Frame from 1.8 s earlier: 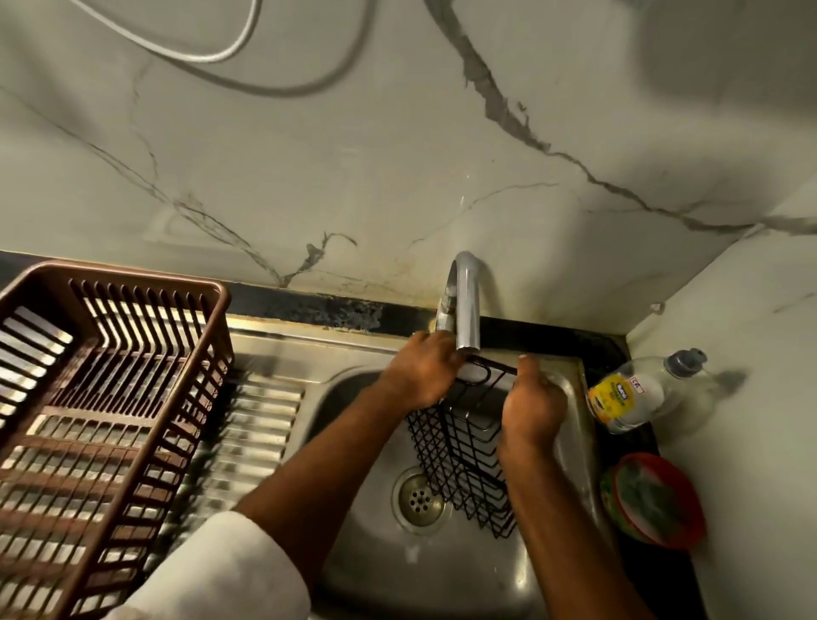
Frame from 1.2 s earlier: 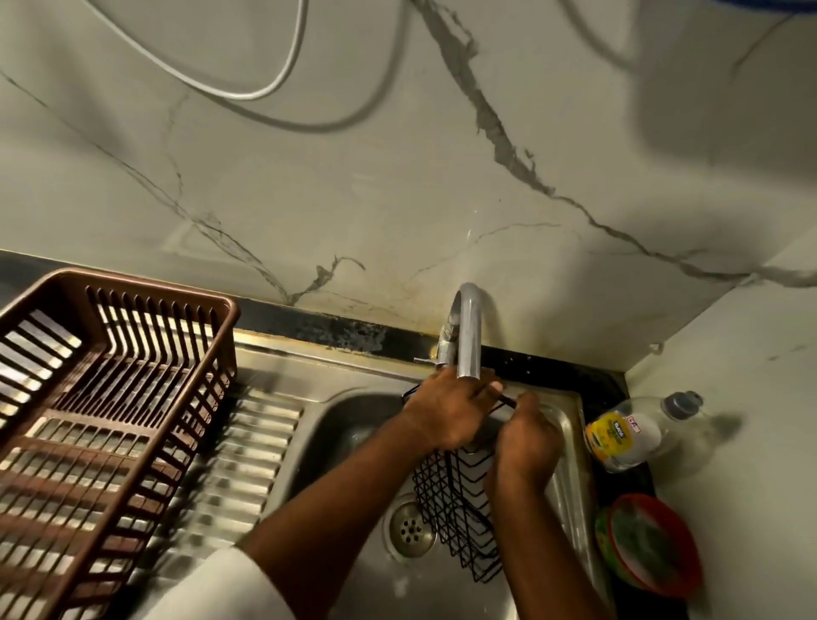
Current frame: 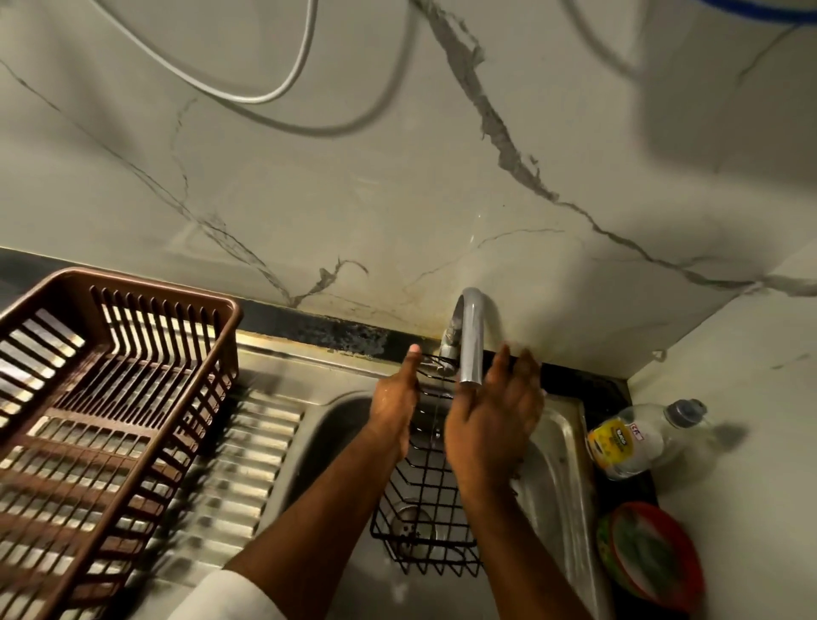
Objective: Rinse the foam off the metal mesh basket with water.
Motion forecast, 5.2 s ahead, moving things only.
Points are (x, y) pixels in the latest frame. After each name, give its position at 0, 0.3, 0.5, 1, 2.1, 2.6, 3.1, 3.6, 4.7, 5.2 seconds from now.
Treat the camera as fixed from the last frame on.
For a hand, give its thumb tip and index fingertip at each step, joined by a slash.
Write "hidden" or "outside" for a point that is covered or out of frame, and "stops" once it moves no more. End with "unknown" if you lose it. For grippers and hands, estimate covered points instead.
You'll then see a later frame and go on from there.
black wire mesh basket: (431, 479) (440, 462) (442, 491) (440, 490) (409, 468) (416, 475) (435, 475) (468, 472) (497, 493) (489, 492)
left hand: (416, 347)/(432, 379) (390, 345)/(406, 375) (406, 360)/(423, 386) (428, 349)/(433, 385) (372, 358)/(374, 389) (405, 349)/(402, 387) (482, 374)/(465, 387) (466, 391)/(476, 402) (494, 411)/(492, 390) (482, 387)/(449, 369)
right hand: (469, 373)/(507, 350) (397, 418)/(436, 370) (399, 376)/(445, 327) (408, 387)/(454, 338) (424, 441)/(457, 389) (473, 470)/(512, 429) (519, 413)/(488, 435) (536, 410)/(506, 428) (566, 467)/(547, 477) (556, 510)/(552, 500)

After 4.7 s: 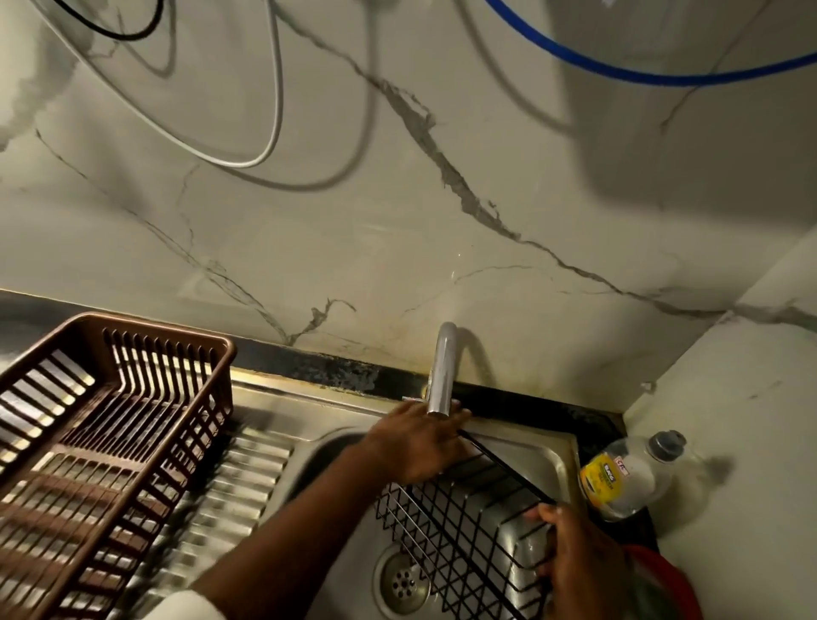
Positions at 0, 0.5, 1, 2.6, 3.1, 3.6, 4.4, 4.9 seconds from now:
black wire mesh basket: (472, 531) (467, 530) hidden hidden (402, 497) (401, 480) stops
left hand: (469, 444)/(471, 424) (460, 421)/(432, 404) unknown
right hand: (542, 503)/(522, 513) (535, 550)/(527, 538) unknown

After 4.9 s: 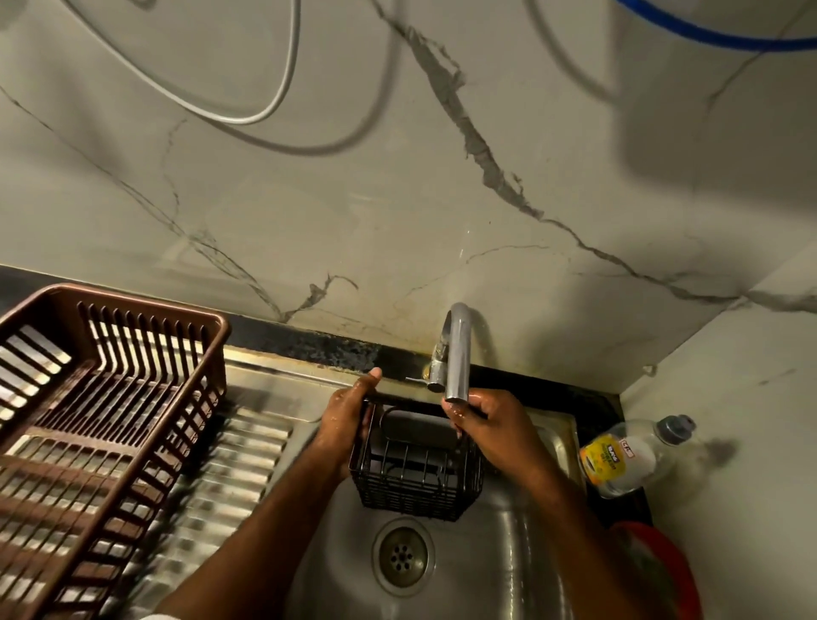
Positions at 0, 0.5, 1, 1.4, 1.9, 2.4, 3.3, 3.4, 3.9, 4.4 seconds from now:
black wire mesh basket: (416, 460) (427, 470) (422, 454) (426, 464) (409, 451) (421, 459) (429, 507) (429, 517) (441, 501) (453, 497)
left hand: (376, 368)/(392, 388) (422, 377)/(402, 417) (398, 369)/(374, 399) (419, 390)/(387, 423) (379, 377)/(369, 412) (406, 370)/(386, 400) (356, 543)/(388, 482) (358, 535)/(395, 471) (376, 483)/(412, 439) (385, 456)/(418, 433)
right hand: (447, 403)/(448, 422) (443, 398)/(433, 410) (442, 402)/(444, 421) (444, 403)/(461, 424) (440, 406)/(436, 401) (461, 413)/(466, 429) (413, 565)/(406, 557) (424, 508)/(413, 498) (407, 469)/(398, 474) (408, 465)/(398, 467)

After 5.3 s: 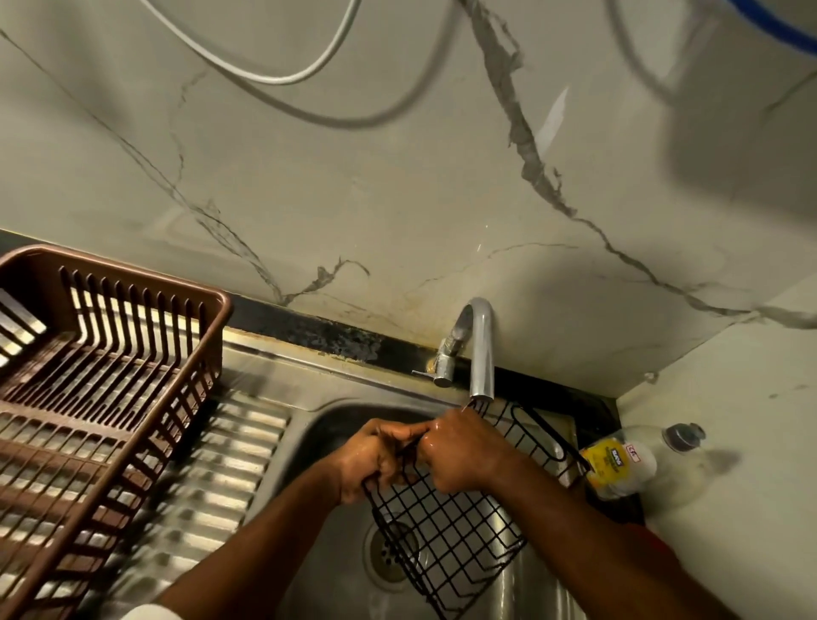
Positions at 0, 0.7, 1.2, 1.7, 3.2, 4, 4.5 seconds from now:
black wire mesh basket: (472, 505) (490, 492) (503, 448) (506, 430) (439, 474) (470, 446) (472, 406)
left hand: (387, 475)/(440, 437) (401, 457)/(444, 418) (425, 434)/(460, 397) (439, 420)/(466, 373) (390, 422)/(414, 395) (406, 428)/(413, 404) (388, 409)/(394, 373)
right hand: (432, 462)/(433, 466) (422, 480)/(427, 483) (414, 532)/(400, 485) (438, 522)/(412, 499) (398, 493)/(398, 510) (503, 593)/(473, 513) (424, 486)/(407, 410)

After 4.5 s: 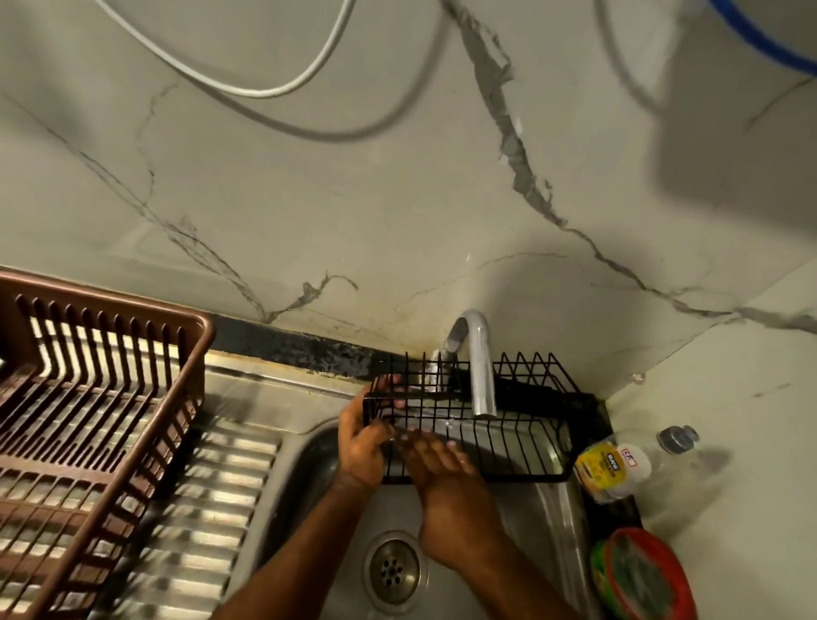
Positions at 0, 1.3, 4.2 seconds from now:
black wire mesh basket: (472, 422) (434, 514) hidden
left hand: (387, 431)/(391, 393) (369, 487)/(383, 496) unknown
right hand: (426, 507)/(404, 428) (459, 430)/(444, 426) unknown

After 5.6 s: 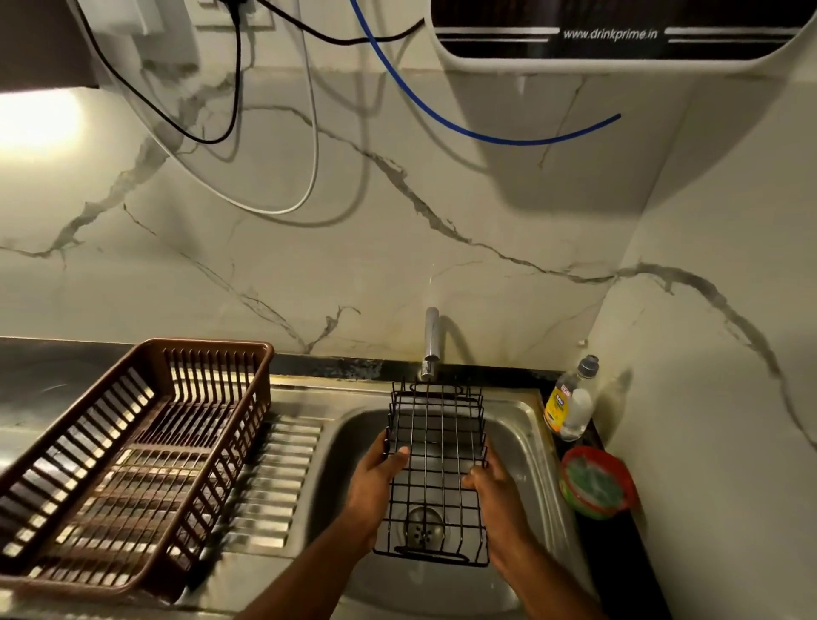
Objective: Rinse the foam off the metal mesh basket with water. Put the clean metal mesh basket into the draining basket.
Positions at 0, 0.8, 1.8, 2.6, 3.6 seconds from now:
black wire mesh basket: (434, 473) (422, 470) (298, 426) (100, 427) (139, 465)
left hand: (408, 449)/(396, 427) (398, 452)/(386, 421) (265, 394)/(267, 383) (62, 406)/(83, 389) (105, 448)/(118, 437)
right hand: (462, 465)/(479, 430) (458, 480)/(474, 439) (319, 417)/(358, 374) (91, 418)/(171, 384) (141, 466)/(205, 431)

